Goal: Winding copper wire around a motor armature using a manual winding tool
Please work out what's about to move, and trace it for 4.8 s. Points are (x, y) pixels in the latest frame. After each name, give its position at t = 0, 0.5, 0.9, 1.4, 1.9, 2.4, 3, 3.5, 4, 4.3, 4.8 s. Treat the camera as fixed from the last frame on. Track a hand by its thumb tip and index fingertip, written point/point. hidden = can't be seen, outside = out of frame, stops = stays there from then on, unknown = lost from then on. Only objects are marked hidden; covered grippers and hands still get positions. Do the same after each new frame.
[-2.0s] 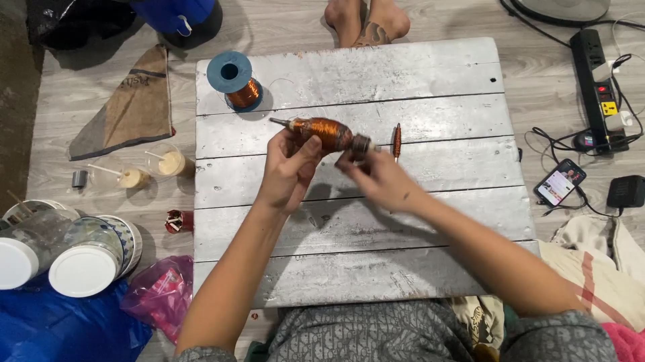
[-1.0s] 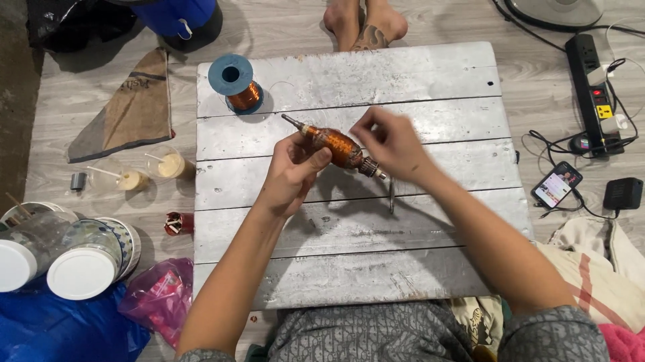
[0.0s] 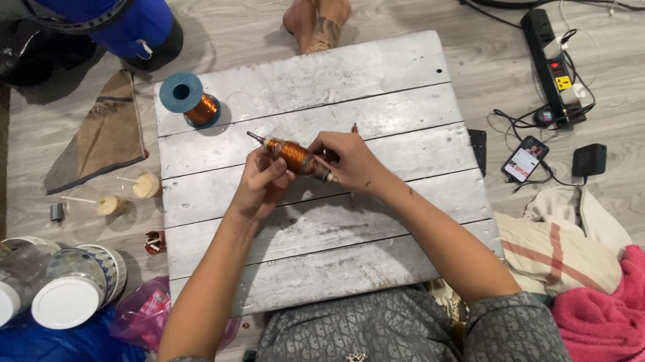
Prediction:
copper-wound motor armature: (292, 156) (304, 153) (282, 133) (302, 155) (288, 129) (298, 150) (283, 127) (301, 150) (284, 128) (282, 130) (259, 119)
left hand: (287, 156)/(290, 147) (310, 167)/(300, 149) (276, 137)/(274, 130) (298, 164)/(297, 146) (285, 136)/(274, 138) (300, 152)/(294, 139) (276, 131)/(276, 122) (299, 162)/(294, 143) (283, 130)/(279, 127) (291, 132)/(281, 121) (270, 124)/(252, 110)
right hand: (310, 153)/(313, 154) (319, 150)/(324, 152) (304, 161)/(305, 160) (324, 133)/(324, 131) (300, 157)/(304, 158) (323, 127)/(324, 127) (299, 160)/(297, 161) (329, 124)/(327, 123) (299, 158)/(295, 149) (299, 154)/(294, 146) (310, 146)/(300, 140)

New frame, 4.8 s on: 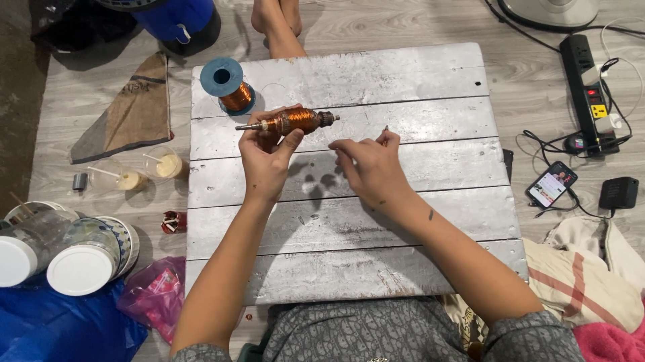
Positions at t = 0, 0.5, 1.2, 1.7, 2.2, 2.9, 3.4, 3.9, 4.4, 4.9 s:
copper-wound motor armature: (294, 122) (301, 125) (331, 159) (324, 136) (314, 127) (327, 146) (337, 154) (321, 135) (319, 134) (314, 131)
left hand: (305, 127)/(288, 112) (304, 128)/(294, 119) (331, 173)/(326, 154) (332, 143)/(319, 132) (309, 130)/(306, 122) (320, 144)/(321, 137) (342, 168)/(333, 148) (321, 137)/(313, 131) (329, 139)/(315, 130) (323, 138)/(308, 123)
right hand: (339, 153)/(329, 146) (316, 180)/(311, 179) (358, 131)/(355, 129) (341, 154)/(341, 153) (330, 172)/(330, 171) (341, 164)/(342, 153) (356, 141)/(353, 138) (329, 165)/(331, 164) (337, 159)/(327, 156) (353, 156)/(348, 148)

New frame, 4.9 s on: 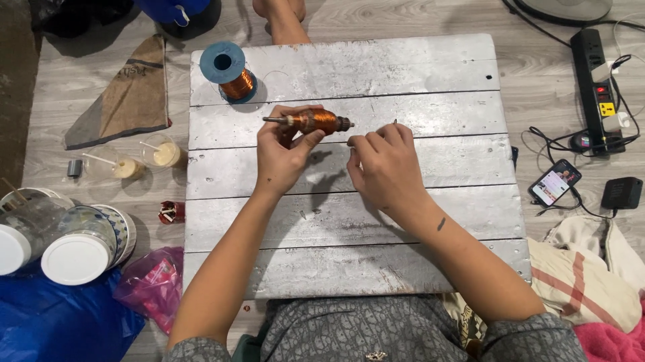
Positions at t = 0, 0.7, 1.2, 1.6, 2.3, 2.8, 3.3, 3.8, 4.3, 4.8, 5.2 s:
copper-wound motor armature: (317, 122) (313, 123) (338, 150) (334, 140) (320, 130) (312, 124) (336, 141) (339, 155) (337, 145) (326, 130) (320, 126)
left hand: (327, 129)/(311, 114) (300, 125)/(304, 122) (339, 159)/(331, 142) (347, 152)/(332, 132) (318, 130)/(311, 132) (305, 124)/(304, 123) (323, 133)/(327, 128) (338, 155)/(335, 142) (342, 151)/(334, 133) (333, 132)/(322, 118) (319, 119)/(309, 113)
right hand: (356, 149)/(351, 141) (328, 158)/(317, 157) (364, 132)/(359, 129) (353, 143)/(352, 140) (335, 147)/(333, 145) (328, 157)/(325, 156) (358, 142)/(353, 143) (357, 146)/(357, 148) (357, 143)/(355, 143) (340, 151)/(338, 129) (345, 140)/(352, 118)

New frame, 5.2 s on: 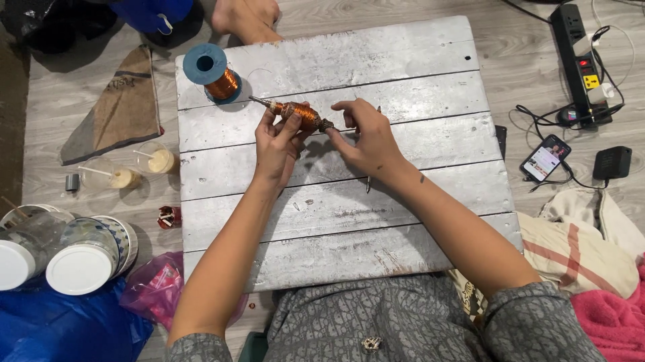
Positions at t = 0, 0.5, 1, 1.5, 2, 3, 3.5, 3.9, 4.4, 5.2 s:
copper-wound motor armature: (301, 117) (302, 117) (308, 114) (310, 121) (308, 112) (310, 114) (310, 116) (312, 121) (321, 122) (333, 128)
left hand: (299, 109)/(290, 105) (297, 109)/(288, 112) (312, 124)/(304, 98) (309, 131)/(314, 101) (307, 116)/(305, 101) (308, 116)/(310, 102) (308, 120)/(310, 99) (314, 130)/(313, 99) (329, 131)/(323, 107) (347, 145)/(335, 122)
right hand: (328, 128)/(332, 106) (322, 137)/(326, 120) (324, 137)/(320, 133) (329, 138)/(336, 152) (325, 141)/(322, 135) (330, 126)/(326, 136) (333, 125)/(334, 146) (341, 122)/(338, 150) (345, 115)/(340, 104) (347, 118)/(343, 127)

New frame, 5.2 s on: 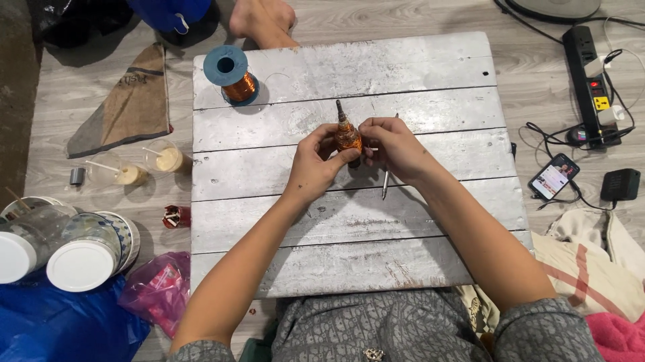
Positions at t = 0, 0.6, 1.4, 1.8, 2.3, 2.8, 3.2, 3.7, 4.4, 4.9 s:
copper-wound motor armature: (348, 138) (321, 128) (321, 131) (319, 137) (314, 147) (306, 150) (304, 147) (306, 149) (310, 154) (303, 151)
left hand: (361, 155)/(350, 132) (332, 128)/(319, 123) (326, 127)/(326, 116) (326, 131)/(327, 120) (324, 130)/(323, 134) (314, 124)/(312, 137) (314, 123)/(312, 136) (319, 126)/(314, 139) (322, 132)/(318, 149) (311, 120)/(311, 140)
right hand: (361, 129)/(357, 137) (344, 145)/(340, 139) (330, 155)/(344, 152) (330, 161)/(341, 162) (328, 161)/(334, 180) (317, 173)/(331, 172) (318, 175)/(327, 160) (320, 172)/(325, 171) (330, 170)/(337, 190) (327, 162)/(328, 182)

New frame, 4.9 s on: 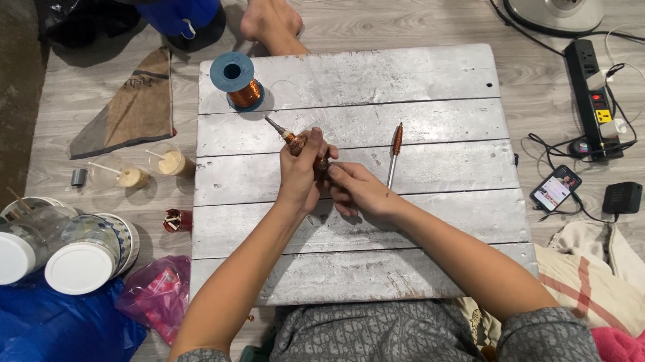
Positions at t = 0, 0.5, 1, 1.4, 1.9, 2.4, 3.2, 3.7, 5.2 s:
copper-wound motor armature: (307, 155) (311, 162) (312, 161) (313, 162) (313, 163) (315, 160) (318, 154) (320, 155) (328, 157)
left hand: (316, 125)/(316, 145) (336, 145)/(320, 162) (335, 147)/(322, 162) (337, 149)/(322, 162) (338, 151)/(323, 164) (341, 152)/(325, 163) (304, 125)/(328, 141) (329, 148)/(333, 140) (338, 152)/(341, 146)
right hand: (331, 167)/(330, 186) (321, 192)/(322, 195) (321, 195)/(322, 194) (321, 194)/(319, 192) (323, 195)/(321, 199) (321, 193)/(331, 212) (323, 178)/(337, 205) (325, 177)/(337, 203) (350, 149)/(347, 150)

